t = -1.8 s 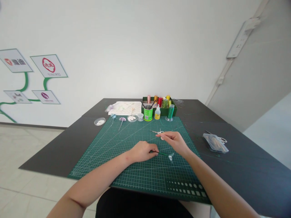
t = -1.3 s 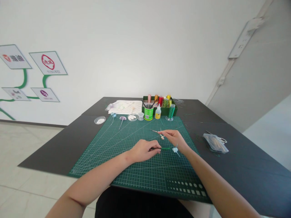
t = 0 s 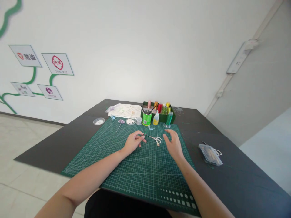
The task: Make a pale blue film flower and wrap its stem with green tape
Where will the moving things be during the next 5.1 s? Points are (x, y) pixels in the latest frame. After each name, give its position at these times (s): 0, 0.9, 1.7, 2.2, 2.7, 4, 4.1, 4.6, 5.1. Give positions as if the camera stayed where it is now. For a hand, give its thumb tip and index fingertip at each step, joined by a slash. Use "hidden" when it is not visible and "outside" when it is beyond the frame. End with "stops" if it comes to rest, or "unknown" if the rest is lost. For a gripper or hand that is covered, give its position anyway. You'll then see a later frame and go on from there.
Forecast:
pale blue flower on green-wrapped stick: (145, 133) (169, 94) (162, 95) (162, 100) (170, 120) (163, 102) (161, 97) (161, 95) (166, 95)
left hand: (145, 136)/(144, 136) (165, 103)/(167, 102) (156, 103)/(156, 104) (155, 107)/(156, 108) (161, 122)/(159, 126) (154, 108)/(156, 110) (153, 104)/(156, 102) (151, 101)/(157, 102) (158, 104)/(163, 101)
right hand: (163, 134)/(163, 131) (170, 94)/(162, 102) (160, 101)/(159, 106) (162, 107)/(160, 114) (174, 110)/(170, 108) (171, 98)/(159, 115) (171, 99)/(159, 116) (180, 93)/(173, 99) (160, 100)/(157, 103)

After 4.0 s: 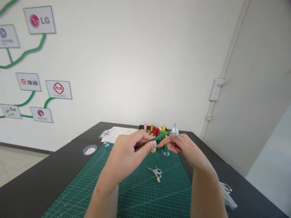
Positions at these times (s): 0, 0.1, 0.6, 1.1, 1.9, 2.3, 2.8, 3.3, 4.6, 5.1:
pale blue flower on green-wrapped stick: (161, 136) (159, 131) (158, 128) (163, 131) (164, 132) (162, 130) (163, 128) (162, 126) (170, 166) (174, 168)
left hand: (152, 142)/(154, 145) (151, 138)/(154, 135) (150, 136)/(155, 136) (157, 139)/(161, 137) (158, 140)/(159, 140) (157, 138)/(158, 140) (156, 137)/(158, 138) (156, 134)/(157, 136) (158, 166)/(159, 170) (158, 169)/(159, 171)
right hand: (168, 132)/(158, 149) (168, 133)/(158, 150) (175, 126)/(169, 130) (158, 135)/(155, 138) (160, 136)/(159, 142) (163, 137)/(158, 140) (163, 136)/(159, 138) (164, 137)/(158, 139) (178, 138)/(164, 139) (197, 125)/(157, 135)

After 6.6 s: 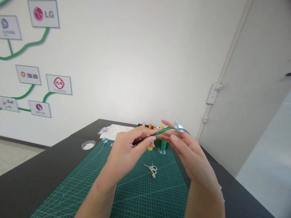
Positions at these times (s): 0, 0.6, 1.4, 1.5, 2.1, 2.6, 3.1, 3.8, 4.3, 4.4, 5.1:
pale blue flower on green-wrapped stick: (162, 131) (161, 126) (168, 152) (172, 158) (183, 179) (163, 125) (162, 124) (166, 128) stops
left hand: (153, 137)/(158, 140) (154, 133)/(156, 129) (159, 152)/(163, 157) (160, 157)/(164, 160) (167, 177)/(167, 179) (153, 134)/(158, 129) (156, 132)/(158, 130) (159, 135)/(160, 135) (160, 136)/(160, 137) (160, 136)/(160, 139) (159, 132)/(158, 148)
right hand: (169, 134)/(162, 125) (160, 135)/(152, 135) (180, 158)/(172, 154) (183, 154)/(176, 150) (173, 139)/(167, 137) (170, 146)/(167, 151) (184, 131)/(181, 128) (161, 132)/(160, 135) stops

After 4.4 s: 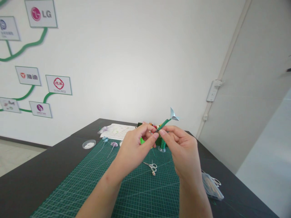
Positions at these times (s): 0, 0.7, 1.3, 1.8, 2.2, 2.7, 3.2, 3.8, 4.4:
pale blue flower on green-wrapped stick: (162, 125) (162, 125) (161, 126) (161, 127) (162, 126) (166, 128) (171, 138) (173, 140) (161, 123)
left hand: (158, 134)/(158, 136) (156, 130)/(156, 145) (157, 131)/(158, 145) (156, 131)/(159, 144) (157, 131)/(160, 148) (158, 134)/(159, 147) (159, 141)/(162, 149) (159, 143)/(166, 144) (152, 131)/(155, 126)
right hand: (160, 130)/(158, 134) (159, 131)/(157, 134) (159, 131)/(157, 134) (159, 132)/(158, 134) (160, 132)/(158, 135) (161, 130)/(159, 136) (161, 134)/(160, 133) (162, 132)/(162, 130) (159, 133)/(155, 134)

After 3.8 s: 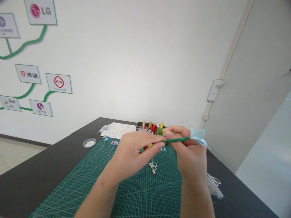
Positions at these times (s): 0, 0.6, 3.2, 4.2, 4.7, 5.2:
pale blue flower on green-wrapped stick: (176, 140) (163, 123) (145, 116) (173, 130) (164, 124) (162, 132)
left hand: (161, 144)/(168, 144) (154, 131)/(158, 126) (137, 123)/(141, 120) (158, 136)/(166, 131) (154, 130)/(158, 126) (153, 135)/(159, 132)
right hand: (164, 132)/(164, 130) (161, 134)/(157, 134) (179, 174)/(181, 192) (158, 142)/(155, 125) (165, 136)/(157, 132) (168, 146)/(162, 154)

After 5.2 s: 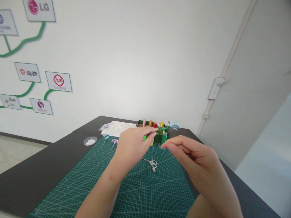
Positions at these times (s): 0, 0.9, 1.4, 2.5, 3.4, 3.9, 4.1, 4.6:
pale blue flower on green-wrapped stick: (162, 130) (178, 170) (157, 120) (165, 124) (161, 123) (166, 143) (169, 154) (182, 179)
left hand: (153, 133)/(158, 130) (164, 166)/(171, 169) (146, 129)/(149, 122) (155, 131)/(161, 125) (155, 130)/(157, 127) (158, 144)/(162, 145) (160, 153)/(163, 156) (168, 173)/(170, 176)
right hand: (167, 144)/(161, 152) (177, 132)/(171, 131) (162, 134)/(158, 135) (159, 129)/(157, 129) (160, 130)/(155, 130) (180, 139)/(178, 141) (187, 138)/(185, 137) (174, 129)/(172, 128)

